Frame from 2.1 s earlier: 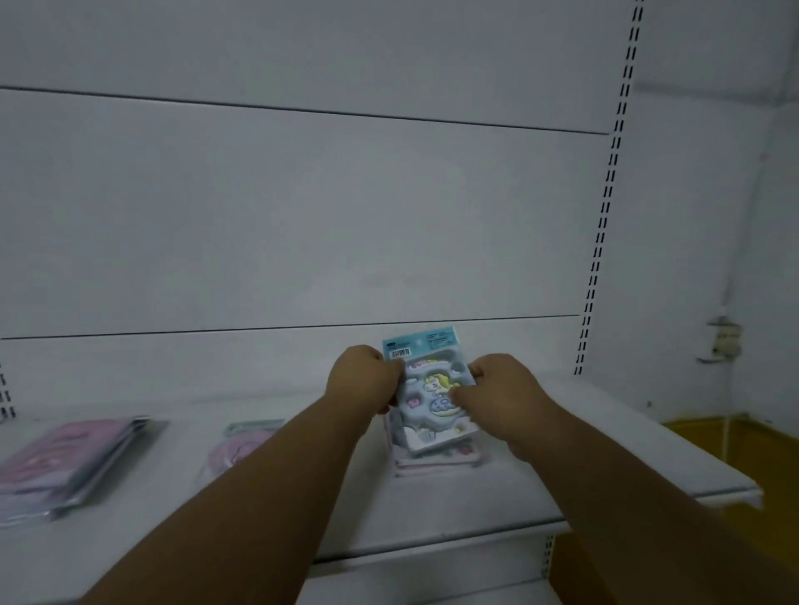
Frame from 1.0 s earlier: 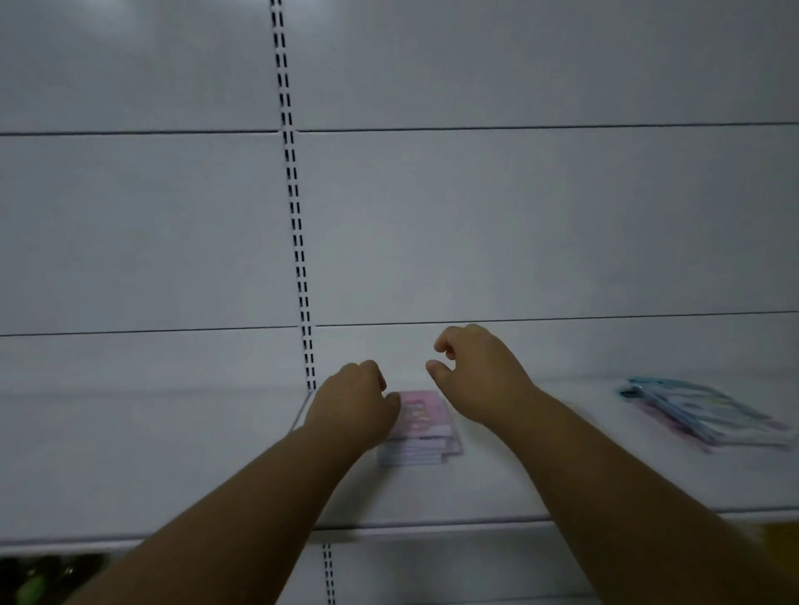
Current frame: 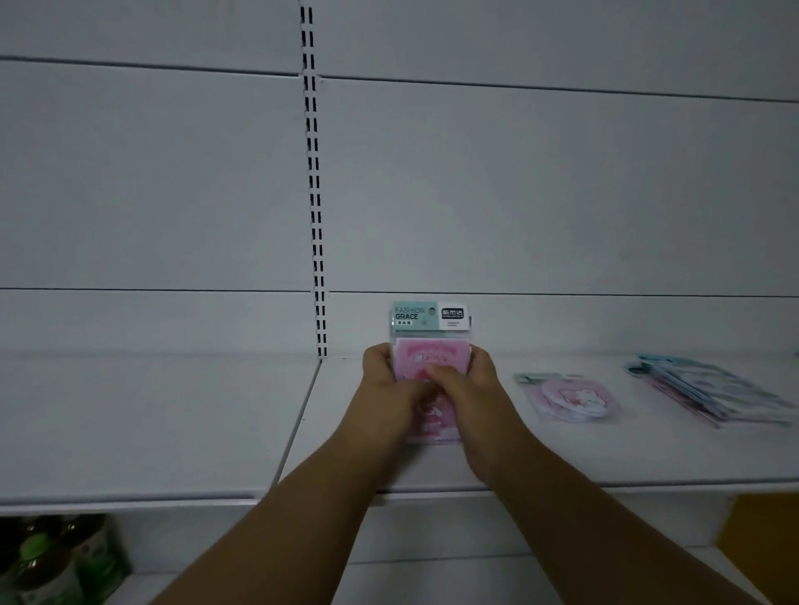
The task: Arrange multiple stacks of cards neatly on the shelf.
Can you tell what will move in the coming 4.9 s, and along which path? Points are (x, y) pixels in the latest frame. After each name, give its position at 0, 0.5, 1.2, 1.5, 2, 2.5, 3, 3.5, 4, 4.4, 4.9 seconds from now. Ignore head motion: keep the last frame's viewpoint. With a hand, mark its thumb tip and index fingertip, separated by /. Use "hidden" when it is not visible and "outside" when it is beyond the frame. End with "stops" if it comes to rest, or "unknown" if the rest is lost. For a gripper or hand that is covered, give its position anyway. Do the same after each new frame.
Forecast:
stack of pink cartoon card packs: (431, 374) (435, 377) (430, 374) (424, 385) (423, 391) stops
left hand: (436, 382)/(418, 353) (424, 422)/(430, 371) (416, 402)/(410, 373) (409, 385)/(400, 391) (394, 369)/(373, 398) (400, 414)/(385, 418) (405, 416)/(384, 425) (411, 415)/(385, 430) (381, 392)/(378, 413) (393, 380)/(392, 409) (386, 421)/(377, 432)
right hand: (428, 362)/(440, 347) (435, 373)/(441, 352) (439, 398)/(446, 373) (431, 379)/(444, 397) (446, 363)/(466, 404) (449, 418)/(464, 426) (455, 417)/(467, 426) (455, 415)/(472, 427) (486, 391)/(479, 407) (449, 373)/(456, 393) (455, 414)/(483, 435)

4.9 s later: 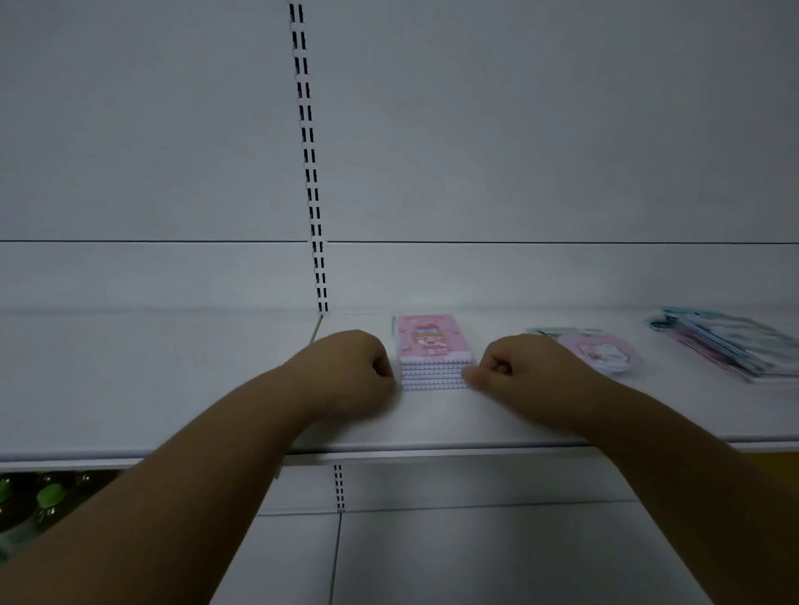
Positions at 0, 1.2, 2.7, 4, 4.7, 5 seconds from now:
left hand: (390, 377)/(381, 388) (404, 361)/(383, 380) (406, 371)/(393, 375) (377, 366)/(386, 366) (407, 340)/(409, 351) (392, 291)/(410, 320)
right hand: (464, 369)/(495, 391) (478, 364)/(482, 383) (465, 371)/(475, 380) (492, 348)/(486, 366) (454, 319)/(464, 342) (495, 274)/(477, 308)

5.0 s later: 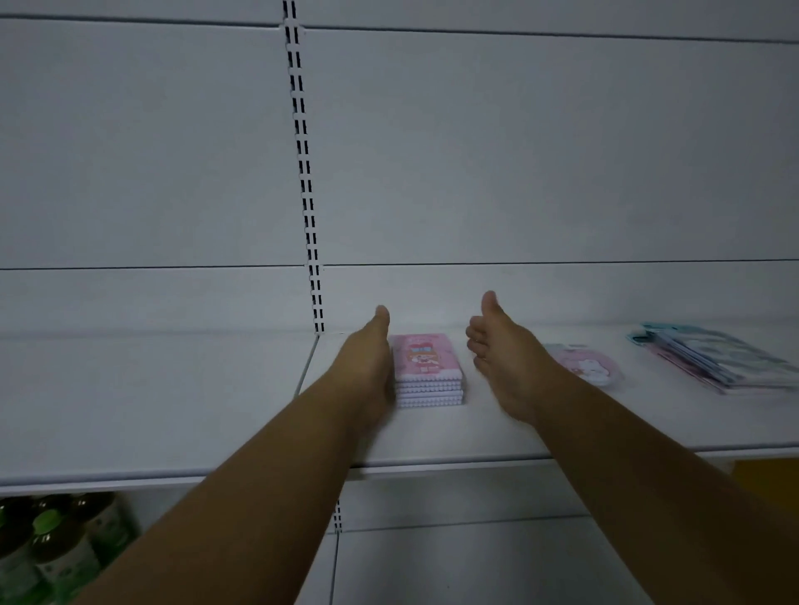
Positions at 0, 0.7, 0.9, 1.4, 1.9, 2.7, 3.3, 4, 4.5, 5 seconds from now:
left hand: (385, 313)/(402, 340) (418, 310)/(405, 330) (409, 360)/(406, 372) (403, 392)/(386, 394) (397, 388)/(381, 398) (406, 376)/(379, 381) (569, 378)/(537, 372) (551, 373)/(540, 381) (560, 388)/(531, 372) (552, 387)/(541, 390)
right hand: (481, 296)/(466, 327) (443, 331)/(438, 347) (448, 380)/(460, 372) (453, 395)/(468, 402) (458, 389)/(465, 398) (469, 369)/(489, 394) (627, 386)/(647, 394) (614, 381)/(646, 398) (612, 395)/(625, 385) (613, 394)/(608, 387)

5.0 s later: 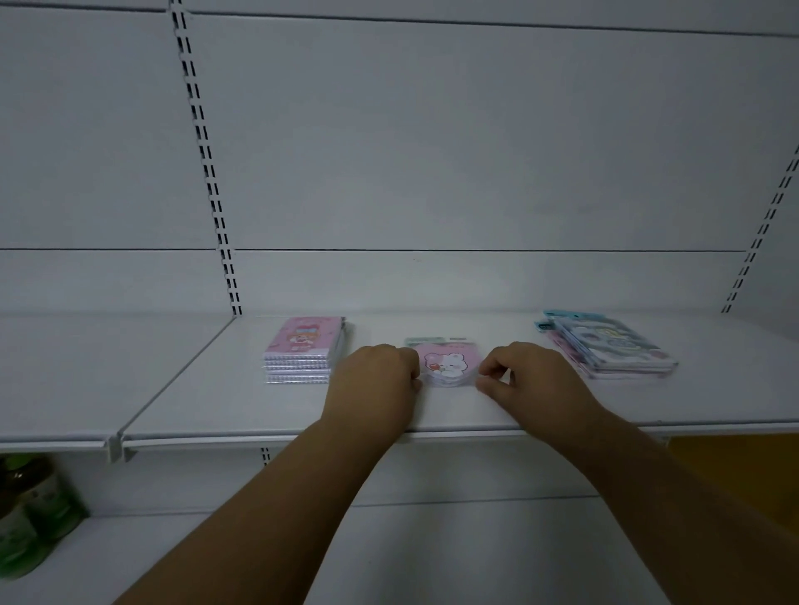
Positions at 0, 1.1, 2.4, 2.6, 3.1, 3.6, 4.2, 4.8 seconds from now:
stack of blue cartoon card packs: (607, 344) (603, 342) (611, 322) (608, 321) (582, 340) (591, 349) (584, 347) (582, 347)
left hand: (416, 367)/(411, 370) (600, 328)/(571, 331) (605, 339)/(591, 318) (595, 341)/(578, 319) (569, 331)/(550, 346) (567, 340)/(538, 349) (560, 368)/(543, 374) (557, 368)/(543, 378)
right hand: (477, 375)/(477, 369) (622, 325)/(630, 342) (640, 324)/(624, 305) (636, 327)/(623, 311) (605, 319)/(613, 338) (631, 332)/(647, 360) (631, 373)/(640, 376) (632, 370)/(638, 373)

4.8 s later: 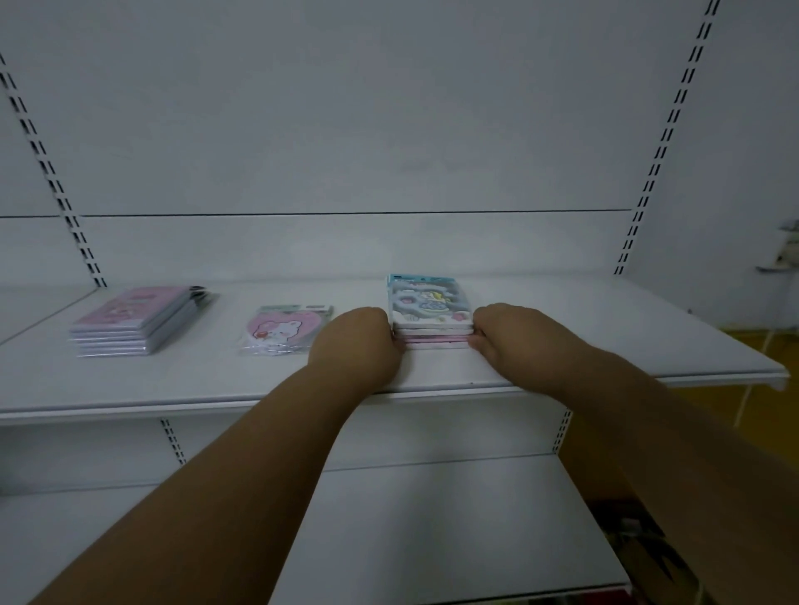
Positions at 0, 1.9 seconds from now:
left hand: (397, 332)/(382, 343) (390, 302)/(383, 302)
right hand: (466, 332)/(477, 336) (459, 293)/(468, 315)

